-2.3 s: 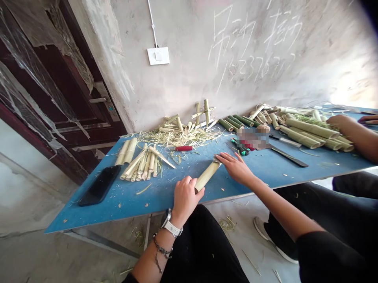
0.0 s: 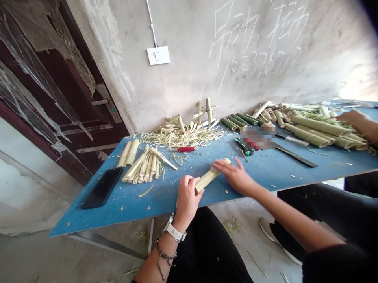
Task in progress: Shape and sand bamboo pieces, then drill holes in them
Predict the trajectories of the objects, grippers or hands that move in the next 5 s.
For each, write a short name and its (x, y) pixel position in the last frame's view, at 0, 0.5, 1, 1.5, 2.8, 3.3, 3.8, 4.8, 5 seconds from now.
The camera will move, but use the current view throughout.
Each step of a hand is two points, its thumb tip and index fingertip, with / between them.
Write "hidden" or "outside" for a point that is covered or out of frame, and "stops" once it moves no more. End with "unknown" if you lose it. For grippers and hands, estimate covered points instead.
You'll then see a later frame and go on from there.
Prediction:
pale peeled bamboo tube: (210, 176) (209, 173) (209, 170) (206, 172) (208, 169) (213, 165) (208, 165) (206, 165) (206, 162)
dark sandpaper piece: (215, 169) (218, 159) (203, 177) (207, 168) (245, 154) (225, 154) (219, 156) hidden hidden
left hand: (201, 188)/(201, 178) (203, 186)/(200, 179) (201, 184)/(197, 180) (198, 180)/(193, 183) (202, 188)/(199, 177) (205, 177)/(203, 171) (202, 177)/(200, 169) (200, 174)/(196, 171) (200, 173)/(197, 171)
right hand: (229, 173)/(213, 165) (227, 171)/(210, 164) (223, 172)/(206, 166) (222, 168)/(205, 162) (246, 154)/(242, 149) (233, 165)/(225, 159) (219, 161)/(212, 156) (217, 163)/(209, 156) (220, 160)/(211, 154)

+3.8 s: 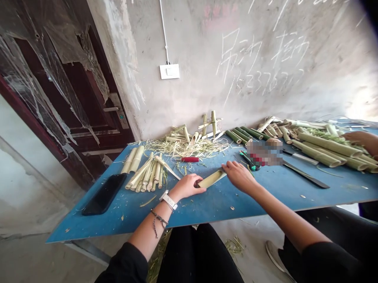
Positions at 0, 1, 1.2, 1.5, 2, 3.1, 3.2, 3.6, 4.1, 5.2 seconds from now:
pale peeled bamboo tube: (212, 179) (210, 178) (211, 176) (210, 177) (217, 174) (212, 179) (219, 174) (213, 178) (216, 174) (210, 176)
dark sandpaper piece: (224, 170) hidden hidden hidden (207, 184) (209, 184) (210, 184) (225, 168) (208, 181) (209, 181)
left hand: (206, 191)/(204, 182) (204, 188)/(200, 185) (204, 186)/(200, 185) (205, 189)/(201, 184) (204, 188)/(201, 184) (207, 191)/(200, 184) (207, 191)/(200, 184) (207, 191)/(200, 184) (204, 186)/(199, 186) (205, 191)/(196, 190)
right hand: (224, 175)/(217, 169) (222, 177)/(213, 170) (224, 175)/(216, 167) (225, 176)/(216, 168) (223, 180)/(211, 172) (226, 175)/(216, 168) (224, 178)/(213, 171) (227, 175)/(217, 169) (220, 179)/(209, 172) (223, 177)/(211, 170)

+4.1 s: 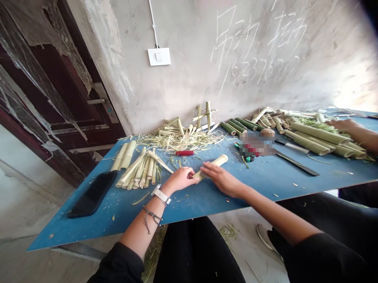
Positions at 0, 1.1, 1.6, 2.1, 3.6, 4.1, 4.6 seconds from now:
pale peeled bamboo tube: (211, 166) (206, 168) (204, 171) (204, 171) (208, 171) (213, 168) (210, 173)
dark sandpaper piece: (203, 174) (204, 173) (206, 169) (207, 165) (218, 159) (203, 185) (220, 161)
left hand: (200, 179)/(195, 179) (201, 184)/(192, 183) (201, 184)/(191, 186) (201, 186)/(192, 182) (201, 183)/(195, 181) (204, 186)/(196, 181) (204, 189)/(196, 185)
right hand: (216, 171)/(205, 164) (219, 168)/(206, 162) (219, 166)/(207, 159) (214, 166)/(204, 160) (222, 166)/(210, 160) (218, 176)/(204, 170) (223, 170)/(211, 163)

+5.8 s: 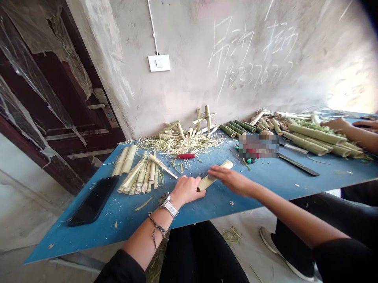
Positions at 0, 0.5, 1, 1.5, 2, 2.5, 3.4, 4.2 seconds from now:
pale peeled bamboo tube: (212, 177) (212, 176) (213, 177) (207, 180) (203, 177) (206, 173) (207, 183) (213, 182)
dark sandpaper piece: (211, 176) hidden hidden hidden (211, 168) (192, 187) (214, 172) (198, 199)
left hand: (205, 191)/(198, 186) (205, 188)/(198, 184) (206, 188)/(198, 182) (202, 194)/(194, 189) (197, 193)/(188, 189) (197, 191)/(187, 192) (204, 198)/(195, 192) (203, 203)/(194, 194)
right hand: (222, 176)/(210, 171) (222, 175)/(211, 169) (231, 176)/(219, 166) (220, 179)/(208, 170) (216, 177)/(203, 169) (211, 180)/(196, 174) (218, 178)/(205, 172) (215, 187)/(201, 181)

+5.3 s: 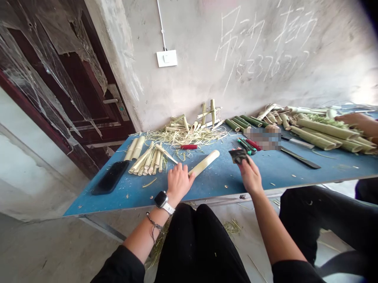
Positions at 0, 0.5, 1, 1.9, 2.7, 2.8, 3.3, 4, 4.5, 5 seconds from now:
dark sandpaper piece: (239, 156) (234, 150) (197, 176) hidden (233, 155) (234, 157) (199, 175) (202, 177) (208, 166) hidden
left hand: (194, 172)/(188, 174) (197, 172)/(193, 166) (200, 179)/(192, 176) (194, 178)/(194, 173) (195, 171)/(193, 173) (195, 171)/(194, 173) (199, 183)/(192, 179) (200, 186)/(197, 181) (200, 185)/(195, 177) (203, 179)/(200, 173)
right hand: (242, 159)/(239, 147) (238, 157)/(234, 143) (213, 170)/(198, 164) (213, 165)/(198, 159) (237, 160)/(231, 149) (237, 163)/(232, 151) (212, 172)/(199, 165) (213, 173)/(202, 167) (215, 170)/(204, 165) (218, 161)/(210, 157)

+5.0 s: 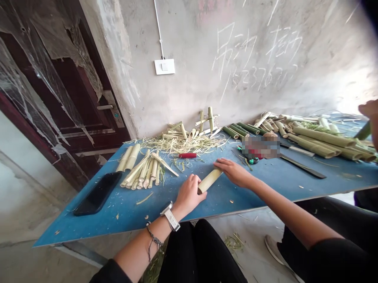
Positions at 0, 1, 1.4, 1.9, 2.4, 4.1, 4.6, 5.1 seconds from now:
pale peeled bamboo tube: (210, 179) (212, 175) (213, 176) (213, 177) (213, 178) (223, 180) stops
dark sandpaper piece: hidden hidden hidden (210, 177) hidden (252, 164) stops
right hand: (220, 172)/(211, 166) (223, 171)/(213, 165) (223, 174)/(212, 168) (223, 175)/(210, 170) (229, 174)/(217, 168) (259, 167)/(251, 157) (259, 167)/(251, 156) (260, 166)/(254, 159)

